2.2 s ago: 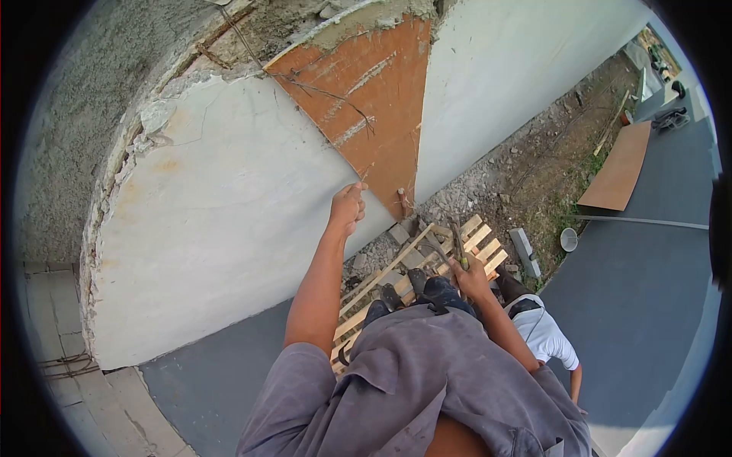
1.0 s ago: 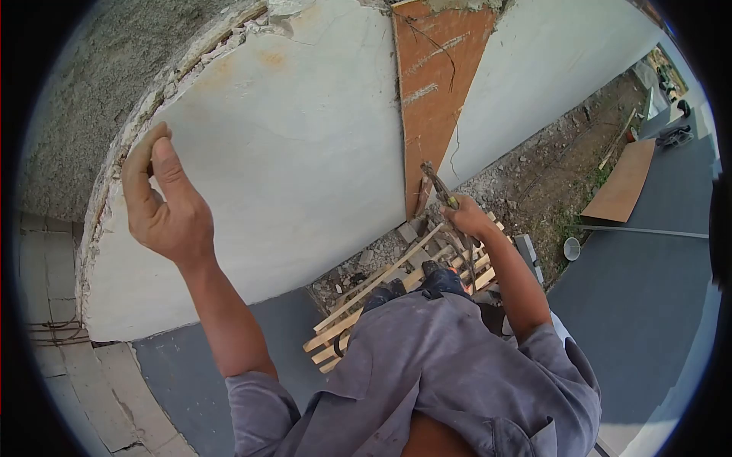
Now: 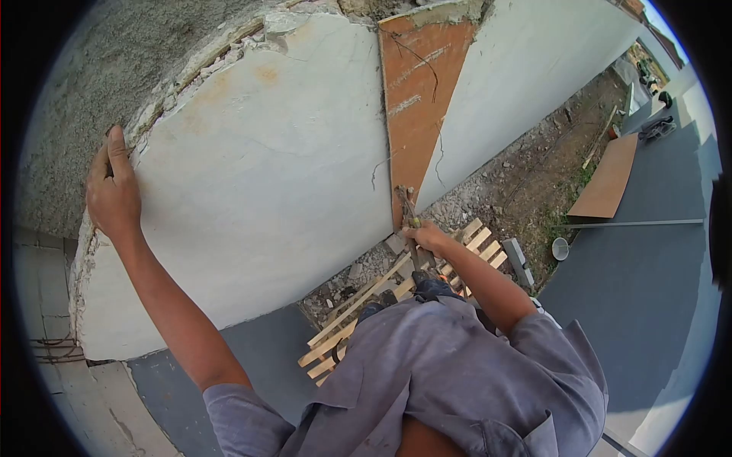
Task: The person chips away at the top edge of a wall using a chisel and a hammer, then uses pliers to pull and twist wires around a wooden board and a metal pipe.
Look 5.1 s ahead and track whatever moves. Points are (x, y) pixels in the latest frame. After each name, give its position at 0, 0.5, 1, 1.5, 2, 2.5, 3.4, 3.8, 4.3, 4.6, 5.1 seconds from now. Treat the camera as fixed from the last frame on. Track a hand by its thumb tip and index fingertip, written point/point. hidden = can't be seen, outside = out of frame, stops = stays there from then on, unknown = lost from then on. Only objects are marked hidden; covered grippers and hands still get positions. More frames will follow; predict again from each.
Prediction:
long steel pincers with yellow-green grips: (412, 219) (470, 168) (460, 162) (480, 166) (481, 176) (437, 138) (421, 118) (416, 115) (421, 113) (427, 113) (400, 117)
long thin tie wire: (419, 57) (419, 57) (419, 57) (419, 57) (419, 57) (419, 57) (419, 57) (408, 55) (403, 49) (404, 51) (394, 53)
thin tie wire with twisted ends: (440, 157) (440, 157) (442, 135) (456, 131) (456, 120) stops
left hand: (118, 130)/(109, 143) (115, 133)/(108, 142) (114, 135)/(109, 140) (113, 138)/(109, 140) (112, 139)/(108, 143) (111, 140)/(110, 141) (111, 140)/(110, 142) (111, 140)/(111, 143) (408, 69)/(406, 88) (420, 61)/(422, 76) (421, 88)/(417, 96)
right hand: (405, 232)/(404, 230) (468, 180)/(472, 161) (463, 173)/(462, 154) (472, 172)/(471, 158) (475, 179)/(473, 179) (437, 154)/(421, 127) (413, 116)/(394, 103) (405, 126)/(413, 100) (405, 145)/(439, 105) (420, 169)/(415, 146) (395, 177)/(402, 150)

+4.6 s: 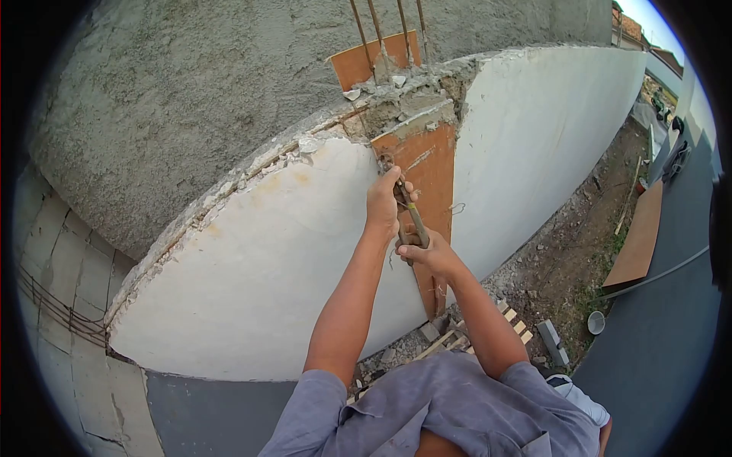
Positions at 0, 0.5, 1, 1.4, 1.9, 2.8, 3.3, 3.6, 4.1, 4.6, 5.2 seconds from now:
long steel pincers with yellow-green grips: (406, 203) (390, 208) (395, 203) (394, 211) (390, 208) (389, 220) (393, 220) (396, 214) (383, 223) (381, 220) (367, 229)
long thin tie wire: (387, 161) (383, 162) (388, 167) (384, 163) (380, 166) (380, 171) (382, 171) (384, 171) (381, 171) (393, 160) (435, 164)
left hand: (397, 167)/(401, 177) (402, 186)/(403, 191) (405, 190)/(395, 189) (398, 195)/(406, 191) (405, 203)/(400, 192) (397, 214)/(399, 216) (397, 216)/(408, 207) (397, 207)/(399, 195) (380, 209)/(400, 208) (384, 217)/(398, 222) (377, 235)/(379, 226)
right hand: (402, 244)/(403, 229) (386, 251)/(395, 232) (388, 244)/(395, 240) (388, 246)/(383, 249) (380, 247)/(392, 236) (390, 258)/(380, 264) (390, 271)/(390, 263) (388, 264)/(408, 246) (415, 226)/(416, 208) (396, 156)/(397, 154) (429, 178)/(431, 179)

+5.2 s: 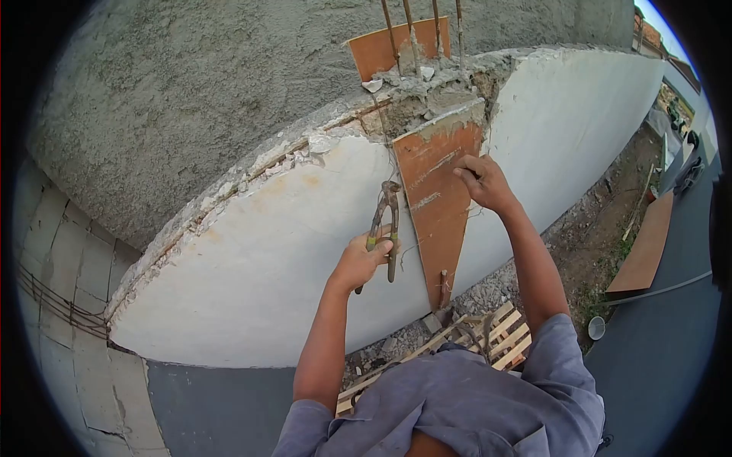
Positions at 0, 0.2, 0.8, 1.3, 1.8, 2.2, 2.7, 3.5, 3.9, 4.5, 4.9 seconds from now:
long steel pincers with yellow-green grips: (382, 236) (387, 269) (236, 240) (225, 178) (212, 187) (208, 189) (207, 191) (218, 191) (208, 193) (195, 192) (197, 192)
long thin tie wire: (460, 168) (491, 157) (479, 179) (495, 173) (495, 159) (509, 110) (500, 132) (486, 124) (478, 120) (546, 155) (565, 169)
left hand: (393, 245)/(395, 233) (397, 277)/(398, 261) (223, 260)/(212, 236) (208, 205)/(196, 191) (220, 188)/(199, 183) (216, 186)/(195, 181) stops
right hand: (454, 186)/(455, 186) (474, 190)/(474, 188) (472, 199)/(471, 199) (493, 195)/(489, 193) (494, 141)/(498, 134) (509, 116)/(508, 117) (435, 139)/(440, 123) outside (460, 51)/(471, 49) (576, 181)/(568, 183) (650, 263)/(644, 260)

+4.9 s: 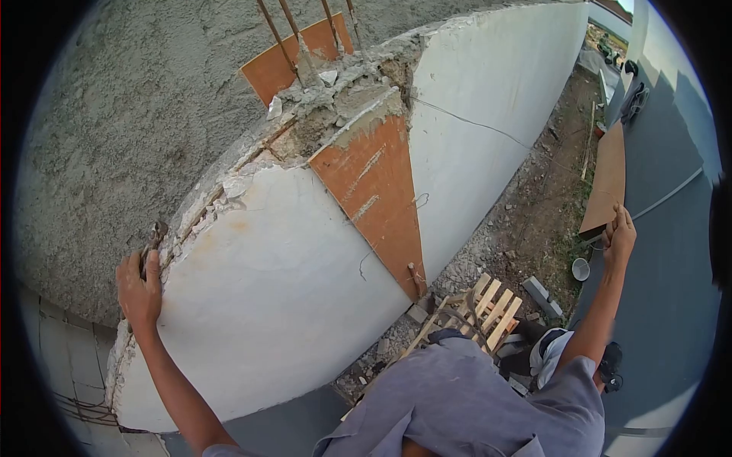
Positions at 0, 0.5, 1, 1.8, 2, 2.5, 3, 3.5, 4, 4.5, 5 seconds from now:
long steel pincers with yellow-green grips: (145, 260) (147, 254) (151, 248) (150, 262) (148, 268) (142, 281) stops
long thin tie wire: (503, 134) (543, 149) (614, 185) (457, 238) (463, 260) (435, 201) (397, 218) (450, 203) (437, 294) (374, 306) (412, 282)
left hand: (152, 254)/(138, 254) (152, 254)/(136, 254) (150, 273)/(134, 261) (138, 295)/(124, 276) (177, 320)/(146, 277) (343, 296)/(354, 299) (406, 253)/(424, 254) (446, 256)/(459, 265) (381, 244)/(415, 220) (277, 249)/(313, 275) (382, 261)/(366, 240)

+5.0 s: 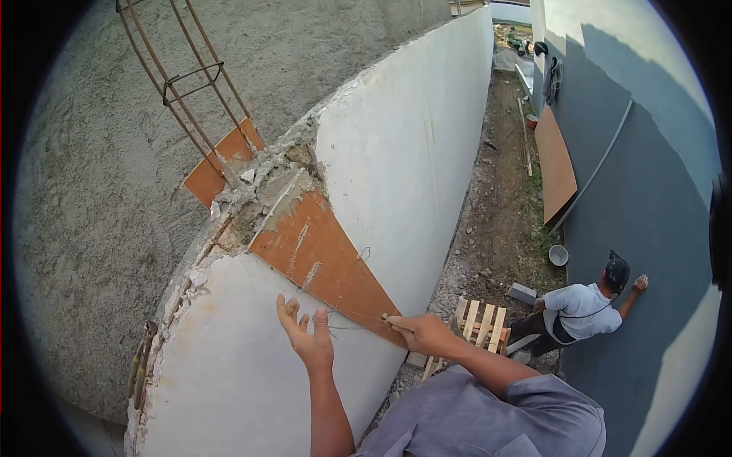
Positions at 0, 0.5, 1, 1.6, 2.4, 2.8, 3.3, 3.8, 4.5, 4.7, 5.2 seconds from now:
long steel pincers with yellow-green grips: (141, 366) (141, 366) (141, 366) (141, 366) (141, 366) (141, 366) (141, 366) (140, 360) (139, 351) (133, 349) (310, 401)
long thin tie wire: (360, 322) (368, 325) (347, 320) (350, 318) (174, 52) (189, 75) hidden hidden hidden hidden hidden
left hand: (316, 308)/(303, 296) (358, 326)/(361, 325) (312, 303)/(328, 301) (327, 326)/(335, 340) (190, 237)/(175, 235) (183, 223)/(169, 223) unknown
right hand: (395, 331)/(386, 325) (393, 339)/(382, 330) (376, 337)/(355, 315) (385, 305)/(362, 300) (212, 26)/(208, 16) (230, 38)/(224, 36) unknown

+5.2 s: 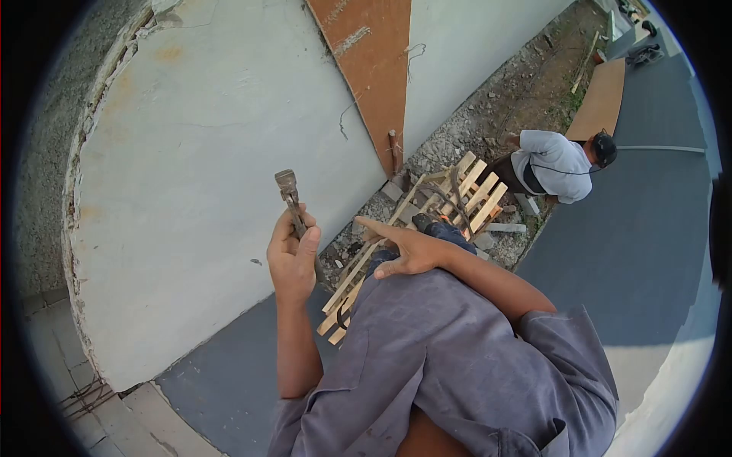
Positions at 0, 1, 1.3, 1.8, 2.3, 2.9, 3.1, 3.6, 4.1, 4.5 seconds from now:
long steel pincers with yellow-green grips: (301, 228) (482, 224) (474, 233) (440, 237) (402, 189) (396, 181) (397, 177) (402, 170) stops
left hand: (316, 231)/(301, 208) (394, 270)/(393, 278) (403, 279)/(401, 285) (411, 239)/(410, 246) (399, 176)/(407, 179) (393, 169)/(399, 173) (397, 167)/(400, 170) (401, 159)/(403, 160) (402, 161)/(407, 162) (398, 159)/(400, 161)
right hand: (379, 270)/(364, 226) (489, 241)/(484, 238) (479, 252)/(476, 249) (444, 247)/(439, 248) (408, 195)/(402, 180) (406, 153)/(405, 149) (407, 155)/(408, 155) (404, 152)/(405, 153) (397, 155)/(401, 157) (404, 155)/(406, 156)

